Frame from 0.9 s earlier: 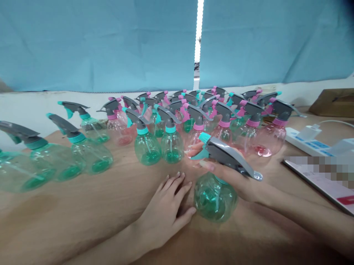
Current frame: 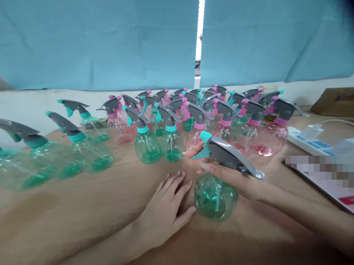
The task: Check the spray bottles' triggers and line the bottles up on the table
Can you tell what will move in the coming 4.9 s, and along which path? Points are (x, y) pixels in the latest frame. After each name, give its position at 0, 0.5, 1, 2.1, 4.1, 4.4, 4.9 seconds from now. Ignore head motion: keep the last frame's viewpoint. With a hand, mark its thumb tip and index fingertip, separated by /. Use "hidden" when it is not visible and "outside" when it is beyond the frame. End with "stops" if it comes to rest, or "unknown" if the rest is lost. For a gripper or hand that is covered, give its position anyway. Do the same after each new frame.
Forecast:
right hand: (204, 169)/(200, 170) (200, 164)/(198, 161) (204, 166)/(205, 170) (206, 167)/(195, 157) (210, 166)/(208, 168) (204, 166)/(195, 156) (204, 167)/(196, 163)

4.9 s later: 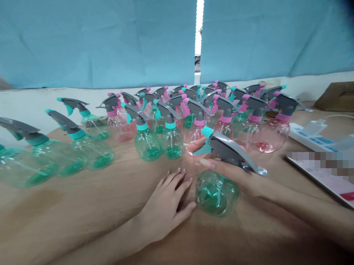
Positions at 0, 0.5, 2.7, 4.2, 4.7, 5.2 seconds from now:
right hand: (202, 163)/(195, 160) (197, 168)/(191, 149) (209, 170)/(209, 172) unknown

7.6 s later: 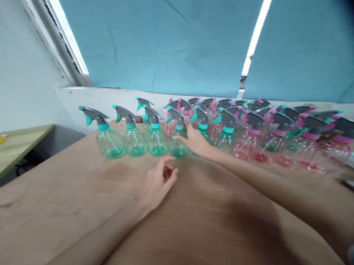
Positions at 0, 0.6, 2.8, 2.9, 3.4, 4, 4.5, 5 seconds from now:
green spray bottle with grey and teal trigger: (202, 135) (199, 137) (267, 189) (268, 188) (268, 178) (279, 172) (283, 169) (284, 170)
left hand: (175, 170)/(176, 161) (174, 169)/(174, 161) (277, 225)/(263, 175) (281, 220)/(271, 174) (276, 206)/(259, 167) (252, 196)/(248, 176) stops
right hand: (176, 136)/(181, 125) (194, 137)/(195, 133) (289, 183)/(272, 167) (301, 170)/(280, 157) (287, 150)/(273, 148) (283, 147)/(264, 142) (309, 146)/(273, 145) (308, 141)/(275, 150)

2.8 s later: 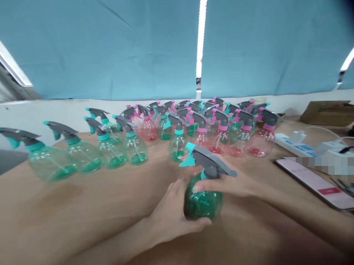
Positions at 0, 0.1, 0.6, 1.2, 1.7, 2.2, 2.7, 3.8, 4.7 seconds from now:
green spray bottle with grey and teal trigger: (206, 188) (207, 186) (210, 173) (215, 163) (215, 160) (217, 161) stops
left hand: (205, 223)/(198, 177) (210, 217)/(204, 175) (211, 203)/(201, 167) (198, 197)/(197, 176) stops
right hand: (190, 188)/(189, 172) (197, 174)/(193, 162) (199, 155)/(196, 152) (206, 149)/(197, 145) (215, 148)/(201, 148) (216, 144)/(203, 153) (206, 151)/(200, 144) (204, 153)/(206, 158) (206, 154)/(202, 152)

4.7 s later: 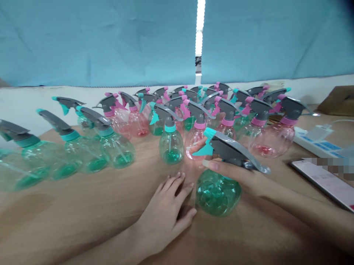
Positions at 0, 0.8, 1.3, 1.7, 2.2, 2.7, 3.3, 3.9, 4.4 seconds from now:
right hand: (206, 165)/(199, 161) (207, 165)/(202, 159) (207, 164)/(200, 157) (206, 166)/(201, 162) (204, 166)/(199, 162) (203, 166)/(198, 160) (208, 164)/(207, 167) (207, 166)/(201, 166) (204, 165)/(205, 169)

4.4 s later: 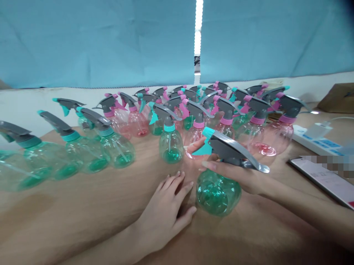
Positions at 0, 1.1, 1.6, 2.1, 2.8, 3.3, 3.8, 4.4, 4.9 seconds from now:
right hand: (203, 164)/(204, 167) (203, 163)/(203, 163) (203, 164)/(200, 163) (205, 161)/(202, 162) (202, 160)/(197, 158) (201, 161)/(195, 153) (202, 162)/(196, 152) (202, 162)/(198, 156) (205, 165)/(204, 164)

